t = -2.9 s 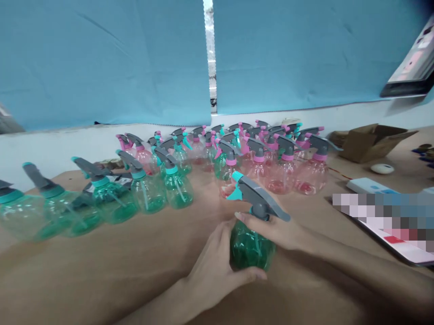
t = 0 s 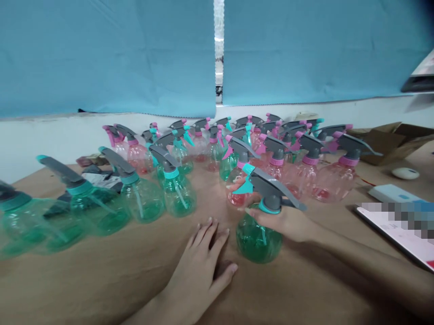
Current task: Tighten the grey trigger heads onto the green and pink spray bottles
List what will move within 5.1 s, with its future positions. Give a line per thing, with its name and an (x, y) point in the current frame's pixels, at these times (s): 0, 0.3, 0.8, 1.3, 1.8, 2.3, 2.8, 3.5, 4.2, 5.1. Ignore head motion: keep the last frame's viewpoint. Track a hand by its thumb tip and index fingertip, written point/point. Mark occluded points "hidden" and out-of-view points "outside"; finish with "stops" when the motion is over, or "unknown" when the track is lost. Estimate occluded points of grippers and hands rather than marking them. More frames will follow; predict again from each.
right hand: (245, 212)/(237, 202) (253, 215)/(248, 216) (244, 213)/(235, 199) (245, 210)/(238, 189) (246, 210)/(239, 186) (248, 212)/(240, 186) (248, 213)/(238, 205) (255, 213)/(251, 220) (246, 209)/(241, 204) (243, 219)/(236, 201)

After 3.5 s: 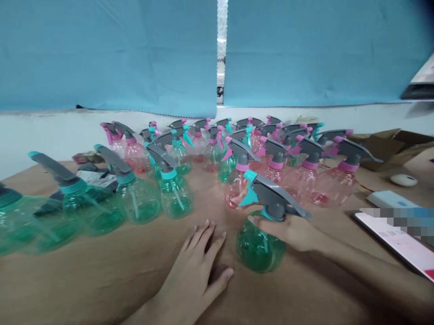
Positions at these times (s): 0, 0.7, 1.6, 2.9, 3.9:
right hand: (253, 217)/(249, 224) (244, 213)/(239, 208) (241, 223)/(233, 204) (249, 216)/(243, 211) (247, 212)/(243, 202)

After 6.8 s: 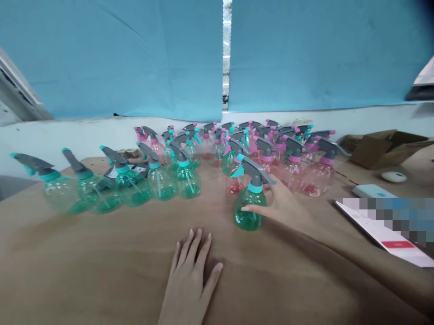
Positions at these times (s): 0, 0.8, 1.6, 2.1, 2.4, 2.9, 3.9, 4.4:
green spray bottle with grey trigger head: (251, 199) (215, 180) (213, 173) stops
pink spray bottle with grey trigger head: (235, 172) (235, 172) (235, 172) (235, 172) (237, 169) (239, 174) (254, 223) (263, 212)
left hand: (215, 264)/(211, 236) (199, 280)/(195, 244) (206, 279)/(203, 242) (214, 268)/(214, 237) (217, 263)/(215, 234) (216, 262)/(212, 234) (259, 251)/(247, 208) (265, 244)/(252, 202)
right hand: (246, 207)/(253, 179) (205, 182)/(219, 176) (205, 177)/(218, 160) (247, 173)/(248, 170) (236, 169)/(245, 159) (232, 174)/(244, 170) (242, 219)/(242, 187) (260, 199)/(251, 181)

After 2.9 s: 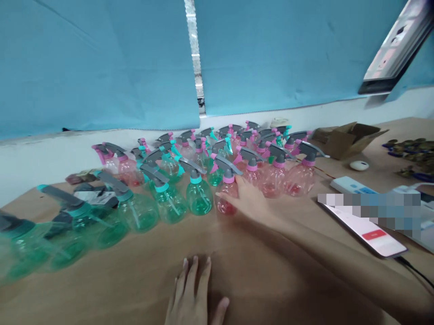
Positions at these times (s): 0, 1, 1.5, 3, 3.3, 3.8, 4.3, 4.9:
pink spray bottle with grey trigger head: (228, 190) (252, 253) (259, 235) (256, 215) (251, 210) stops
left hand: (215, 297)/(207, 262) (261, 281)/(241, 230) (265, 268)/(246, 221) (225, 252)/(224, 225) stops
right hand: (220, 192)/(232, 183) (239, 259)/(234, 217) (254, 222)/(242, 203) (246, 205)/(237, 188) (237, 203)/(232, 179) (239, 207)/(236, 200) stops

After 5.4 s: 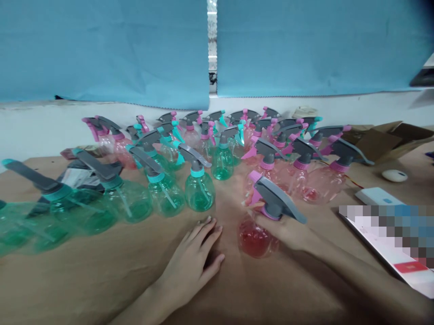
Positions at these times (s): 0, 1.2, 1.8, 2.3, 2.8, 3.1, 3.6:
right hand: (253, 213)/(248, 213) (245, 210)/(240, 205) (245, 210)/(243, 204) (248, 212)/(245, 210) (252, 214)/(247, 214) (248, 209)/(242, 205) (248, 209)/(247, 204)

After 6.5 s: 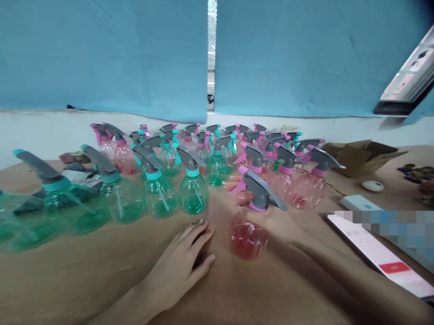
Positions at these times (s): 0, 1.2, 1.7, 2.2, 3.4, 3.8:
pink spray bottle with grey trigger head: (252, 222) (254, 222) (254, 223) (253, 225) (227, 193) (225, 187)
left hand: (211, 257)/(215, 232) (211, 256)/(215, 231) (212, 256)/(215, 232) (213, 255)/(214, 232) (212, 255)/(219, 248) (223, 240)/(228, 240)
right hand: (241, 209)/(241, 208) (243, 210)/(237, 202) (239, 208)/(240, 203) (240, 218)/(240, 190) (226, 200)/(232, 181) (222, 190)/(230, 173)

